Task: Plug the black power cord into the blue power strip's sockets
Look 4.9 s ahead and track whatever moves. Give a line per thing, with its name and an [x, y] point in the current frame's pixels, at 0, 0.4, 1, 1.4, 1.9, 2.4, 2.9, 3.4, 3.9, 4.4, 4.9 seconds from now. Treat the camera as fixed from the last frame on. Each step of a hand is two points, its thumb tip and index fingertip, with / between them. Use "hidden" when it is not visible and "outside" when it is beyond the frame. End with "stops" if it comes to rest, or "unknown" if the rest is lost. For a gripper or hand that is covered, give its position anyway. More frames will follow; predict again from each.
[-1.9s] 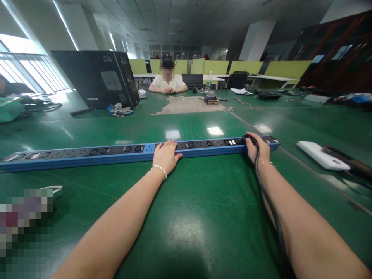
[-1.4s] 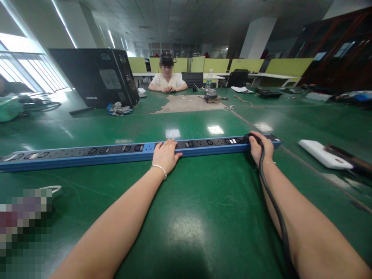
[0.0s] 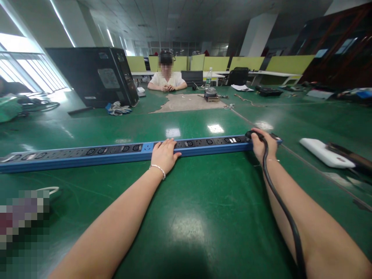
black power cord with plug: [272, 188] [271, 188] [267, 187] [244, 188] [237, 191] [216, 188] [194, 192] [190, 196] [189, 196] [187, 195] [180, 190]
left hand: [179, 153]/[177, 143] [179, 153]/[177, 143] [180, 153]/[177, 143] [179, 153]/[176, 143] [180, 153]/[177, 143] [180, 153]/[173, 139] [176, 150]/[174, 139] [178, 150]/[175, 136] [178, 144]/[182, 140] [177, 144]/[181, 138] [164, 134]/[163, 126]
right hand: [252, 135]/[251, 130] [251, 136]/[250, 130] [250, 132]/[249, 126] [222, 138]/[222, 132] [220, 141]/[220, 135] [190, 139]/[188, 132] [177, 141]/[175, 136] [181, 150]/[177, 139] [188, 150]/[185, 135] stops

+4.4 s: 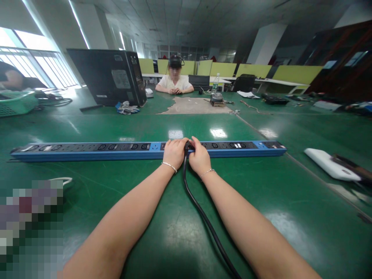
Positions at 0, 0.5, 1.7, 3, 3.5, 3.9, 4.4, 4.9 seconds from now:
black power cord with plug: [191, 195] [185, 190] [152, 200] [116, 203] [115, 204] [115, 198] [147, 201] [145, 203]
left hand: [184, 146]/[188, 140] [174, 135]/[172, 128] [156, 148]/[157, 142] [120, 146]/[122, 140] [123, 148]/[124, 141] [123, 141]/[121, 133] [155, 145]/[155, 138] [156, 147]/[157, 141]
right hand: [194, 153]/[191, 138] [194, 153]/[190, 138] [191, 153]/[185, 143] [191, 154]/[184, 145] [191, 154]/[183, 146] [190, 154]/[183, 146] [190, 154]/[183, 146] [197, 151]/[193, 140]

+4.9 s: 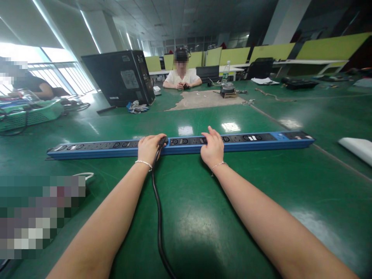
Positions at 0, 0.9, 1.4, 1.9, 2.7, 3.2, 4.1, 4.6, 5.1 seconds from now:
black power cord with plug: [158, 197] [193, 194] [195, 195] [196, 196] [254, 193] [252, 195] [294, 196] [289, 198] hidden
left hand: [165, 143]/[166, 137] [197, 138]/[197, 131] [194, 139]/[197, 133] [191, 144]/[192, 138] [196, 149]/[191, 138] stops
right hand: [207, 146]/[202, 135] [211, 144]/[206, 134] [209, 145]/[204, 135] [194, 146]/[188, 137] [244, 132]/[243, 126] [240, 137]/[236, 132] [282, 130]/[279, 126] [273, 135]/[270, 130] unknown

